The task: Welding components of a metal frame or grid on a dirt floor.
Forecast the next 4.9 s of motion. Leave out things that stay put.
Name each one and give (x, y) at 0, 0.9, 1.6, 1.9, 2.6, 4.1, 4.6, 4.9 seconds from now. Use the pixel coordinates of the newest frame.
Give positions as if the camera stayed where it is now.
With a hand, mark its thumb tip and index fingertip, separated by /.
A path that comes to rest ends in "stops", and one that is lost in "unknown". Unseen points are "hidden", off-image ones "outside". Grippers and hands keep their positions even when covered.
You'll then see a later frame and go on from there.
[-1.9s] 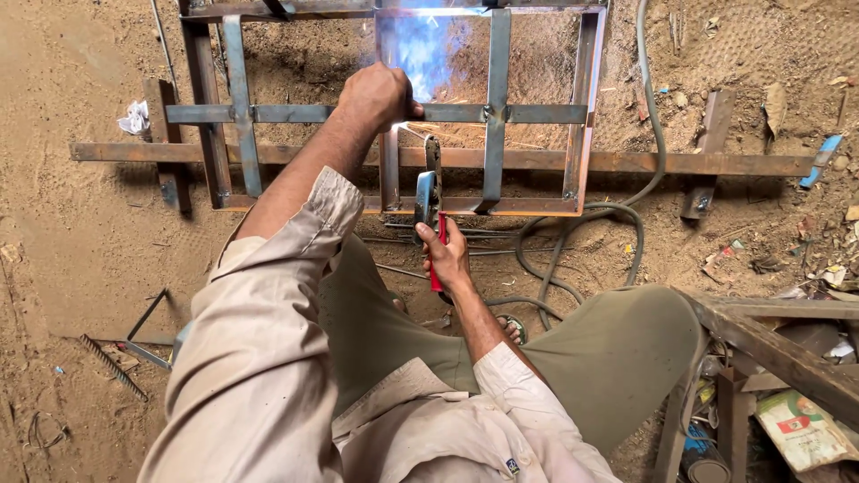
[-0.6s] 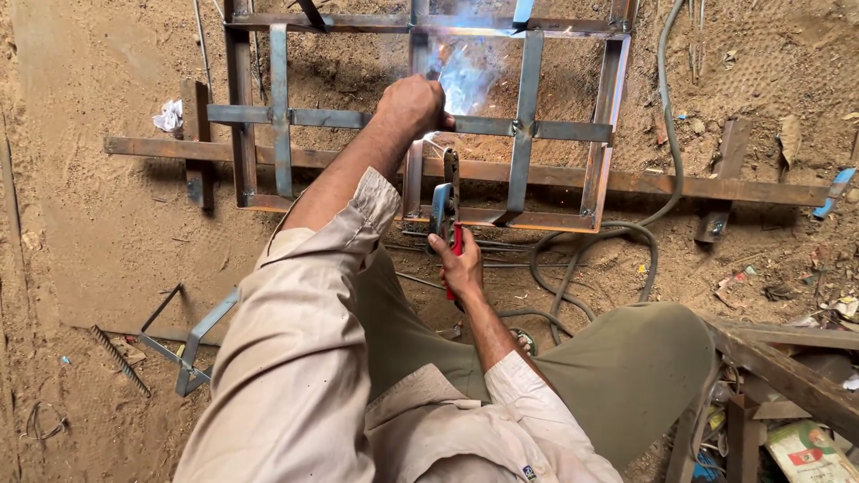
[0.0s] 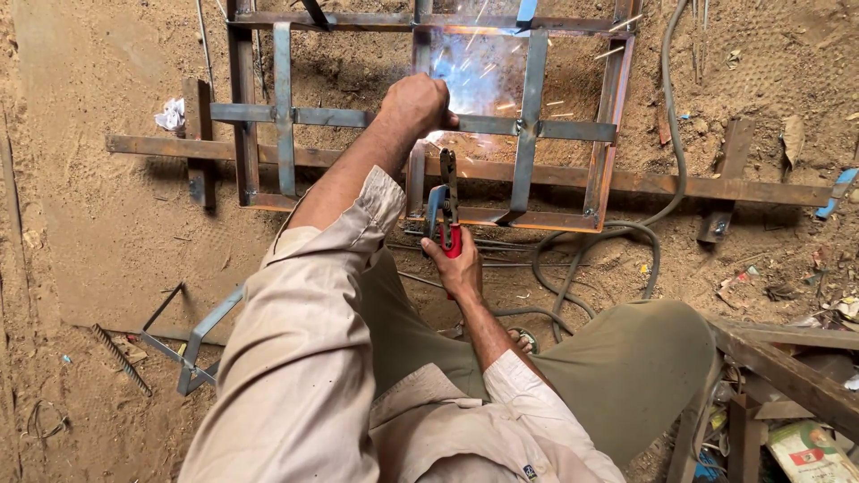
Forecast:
red-handled welding electrode holder: (448, 215) (449, 213) (470, 283) (634, 322) (646, 312) (582, 205) stops
left hand: (460, 128)/(431, 106) (457, 128)/(433, 106) (456, 122)/(464, 57) (451, 97)/(475, 61) (572, 104)/(610, 86) (562, 121)/(613, 118) (555, 118)/(613, 113) (554, 118)/(614, 112)
right hand: (425, 241)/(447, 234) (422, 243)/(448, 233) (437, 328)/(495, 292) (562, 350)/(637, 335) (650, 344)/(683, 341) (574, 216)/(590, 218) stops

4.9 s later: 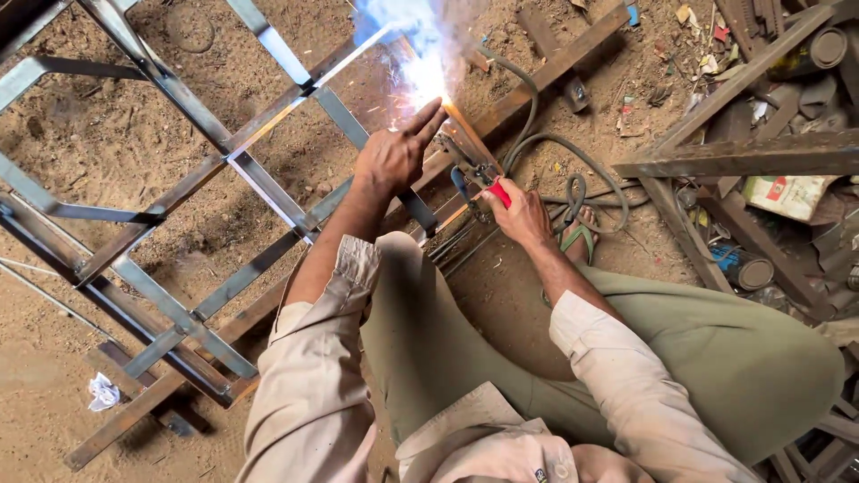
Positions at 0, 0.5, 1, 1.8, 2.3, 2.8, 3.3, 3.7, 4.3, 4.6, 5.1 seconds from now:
right hand: (484, 192)/(496, 179) (487, 191)/(496, 183) (487, 192)/(495, 186) (485, 193)/(496, 184) (484, 192)/(495, 187) (486, 190)/(497, 183) (485, 190)/(497, 183) (484, 191)/(495, 182) (483, 188)/(496, 184) (484, 198)/(497, 196) (451, 206)/(467, 200)

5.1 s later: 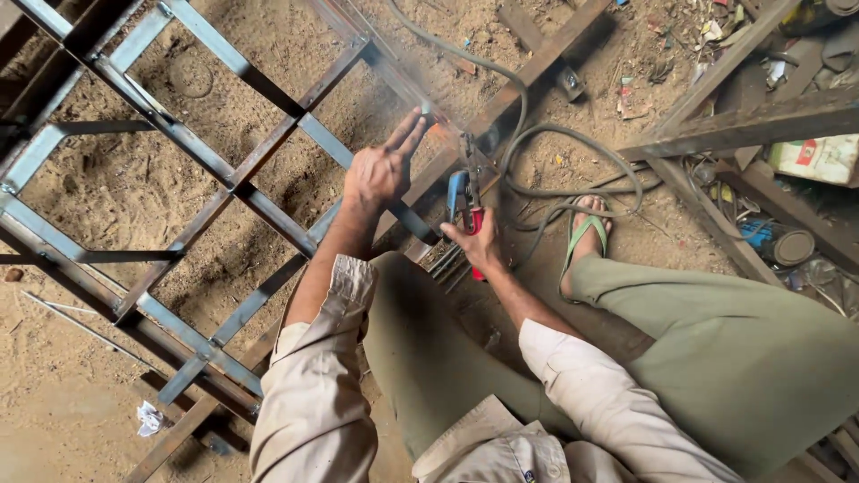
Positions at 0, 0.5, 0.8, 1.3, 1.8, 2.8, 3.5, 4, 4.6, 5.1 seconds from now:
red-handled welding electrode holder: (471, 204) (467, 202) (466, 199) (463, 198) (533, 167) hidden (474, 79) (412, 110) (402, 113) (405, 116)
left hand: (394, 163)/(421, 118) (392, 165)/(422, 120) (394, 163)/(421, 122) (382, 162)/(419, 123) (399, 154)/(426, 111) (272, 479)/(210, 437) (373, 221)/(345, 239) (406, 233)/(394, 252) stops
right hand: (451, 222)/(469, 214) (442, 214)/(468, 207) (440, 212)/(466, 203) (438, 212)/(464, 197) (510, 198)/(518, 178) unknown

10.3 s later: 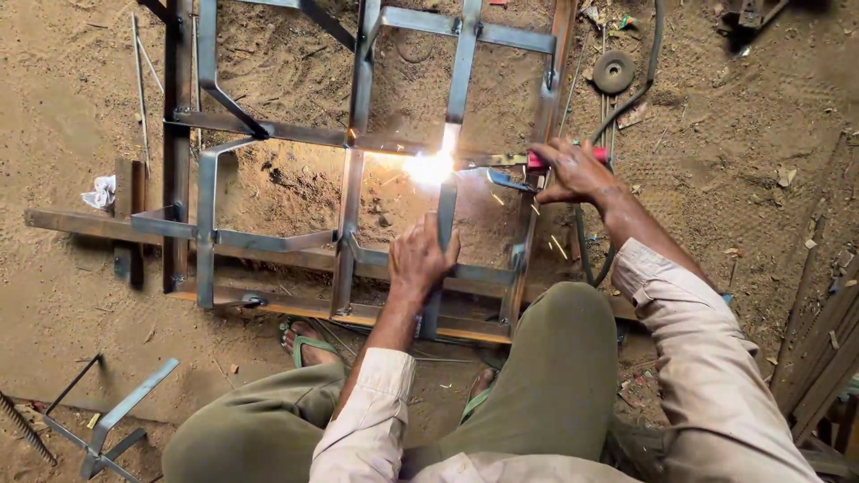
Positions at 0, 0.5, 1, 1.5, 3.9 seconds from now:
red-handled welding electrode holder: (528, 162) (521, 155) (534, 146) (707, 168) hidden
left hand: (453, 231)/(433, 223) (451, 226)/(431, 217) (446, 224)/(424, 215) (451, 220)/(428, 212) (293, 351)/(296, 360)
right hand: (536, 206)/(531, 147) (530, 197)/(527, 137) (537, 197)/(542, 134) (657, 176)/(700, 145) unknown

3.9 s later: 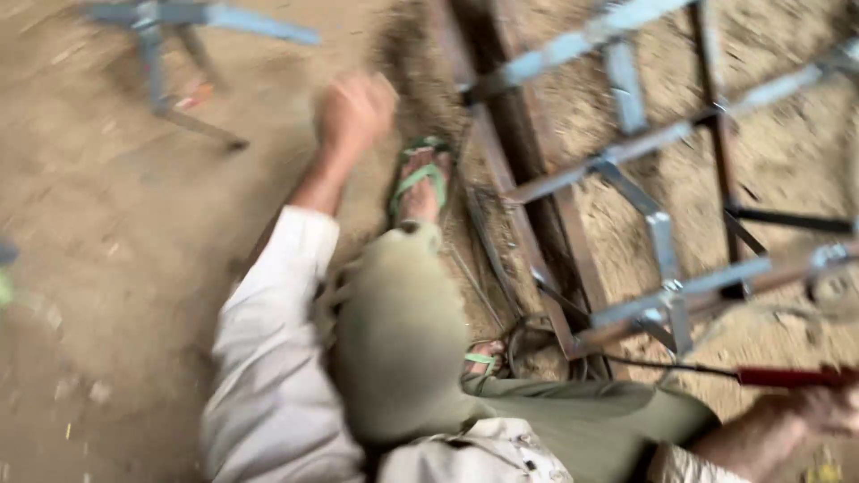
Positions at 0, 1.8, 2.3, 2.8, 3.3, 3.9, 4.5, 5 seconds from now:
red-handled welding electrode holder: hidden (825, 405) (822, 383) (819, 360) (815, 336) (806, 346) (821, 352) (770, 263)
thin gray welding rod: hidden hidden (429, 151) outside outside outside outside (828, 95)
left hand: (386, 98)/(370, 104) (402, 121)/(392, 110) (430, 101)/(427, 106) outside outside outside outside (849, 101)/outside

